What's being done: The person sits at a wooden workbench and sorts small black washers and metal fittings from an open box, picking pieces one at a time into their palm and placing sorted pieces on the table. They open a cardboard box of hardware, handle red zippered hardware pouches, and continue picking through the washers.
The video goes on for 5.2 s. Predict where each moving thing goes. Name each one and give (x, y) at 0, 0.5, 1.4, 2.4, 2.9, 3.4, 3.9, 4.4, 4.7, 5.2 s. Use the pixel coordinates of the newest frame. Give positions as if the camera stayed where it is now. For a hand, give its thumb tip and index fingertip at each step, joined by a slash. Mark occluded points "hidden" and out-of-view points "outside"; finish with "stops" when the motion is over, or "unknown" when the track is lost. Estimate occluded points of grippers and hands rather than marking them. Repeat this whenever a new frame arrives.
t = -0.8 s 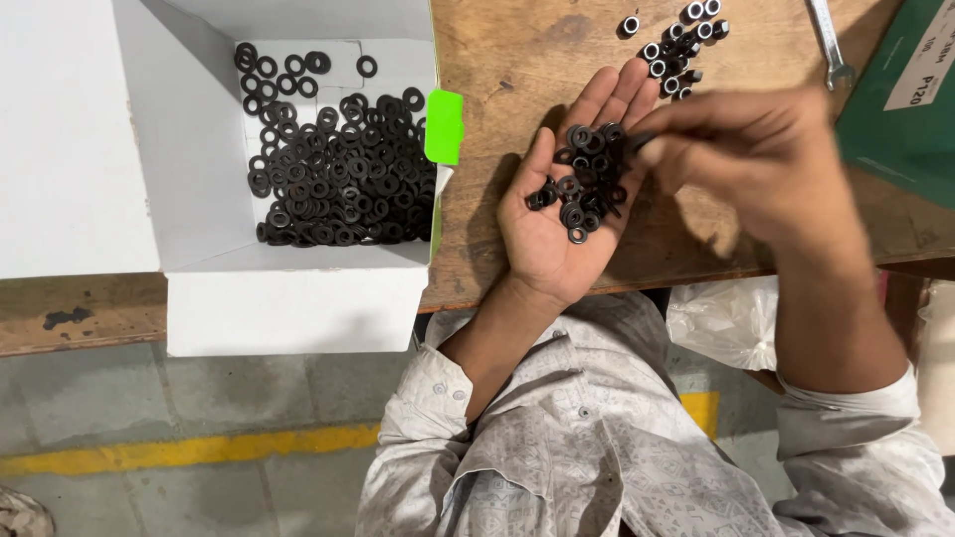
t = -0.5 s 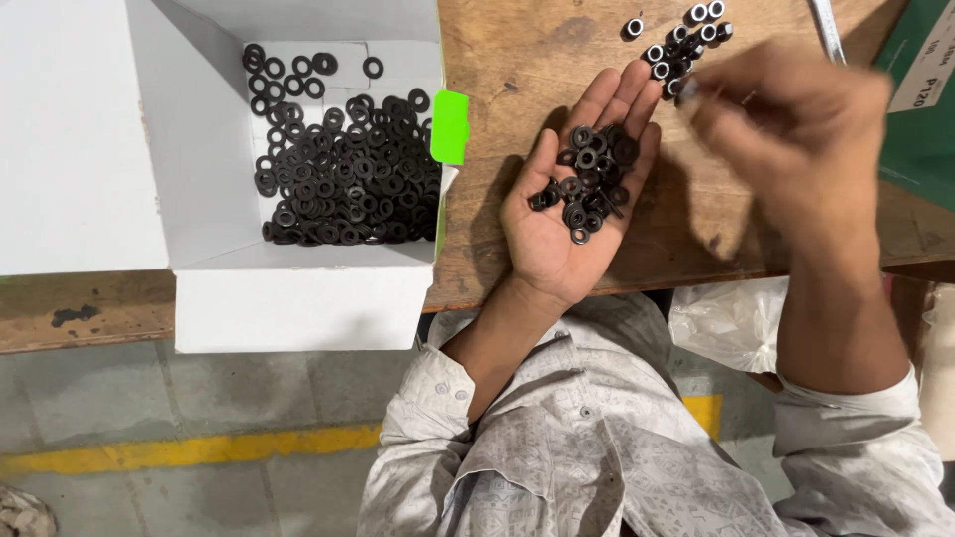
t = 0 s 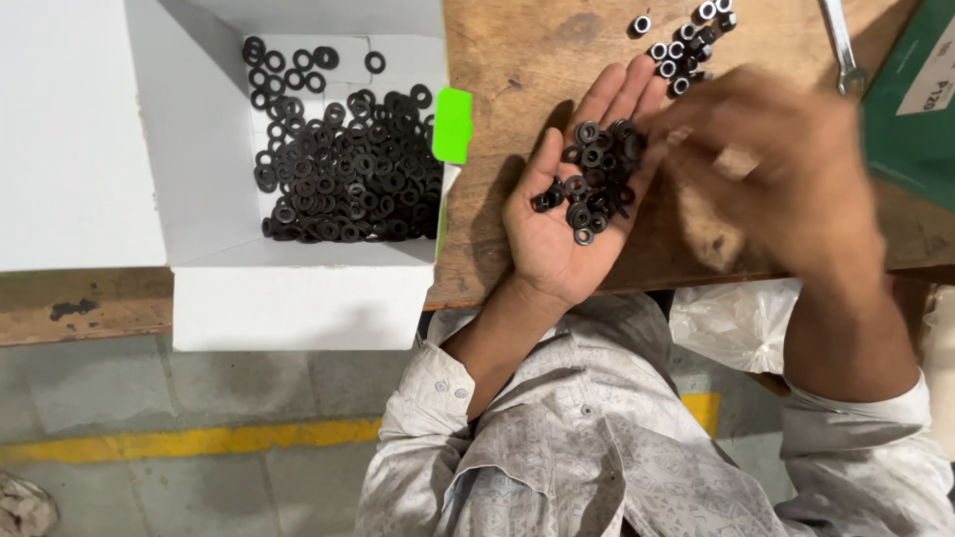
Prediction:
right hand: (678, 127)/(666, 104) (747, 68)/(727, 48) (659, 195)/(597, 170) (722, 45)/(714, 33) (624, 166)/(630, 124) (651, 128)/(653, 98) (632, 159)/(631, 126) (640, 121)/(640, 96) (623, 181)/(603, 137) (623, 181)/(612, 136)

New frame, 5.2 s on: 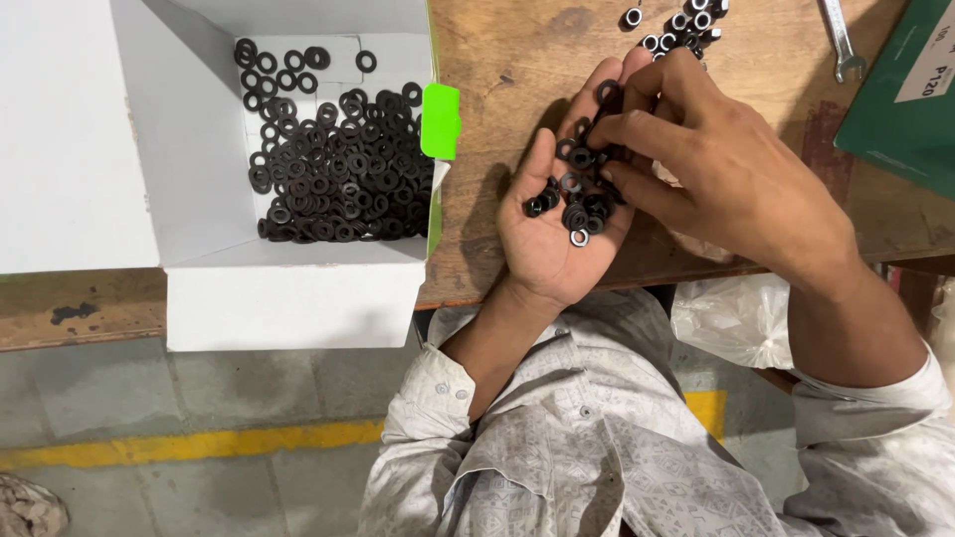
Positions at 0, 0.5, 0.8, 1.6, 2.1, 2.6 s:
right hand: (613, 178)/(600, 132) (612, 180)/(598, 136) (614, 179)/(607, 145) (600, 202)/(586, 146) (609, 185)/(607, 157) (622, 177)/(608, 155)

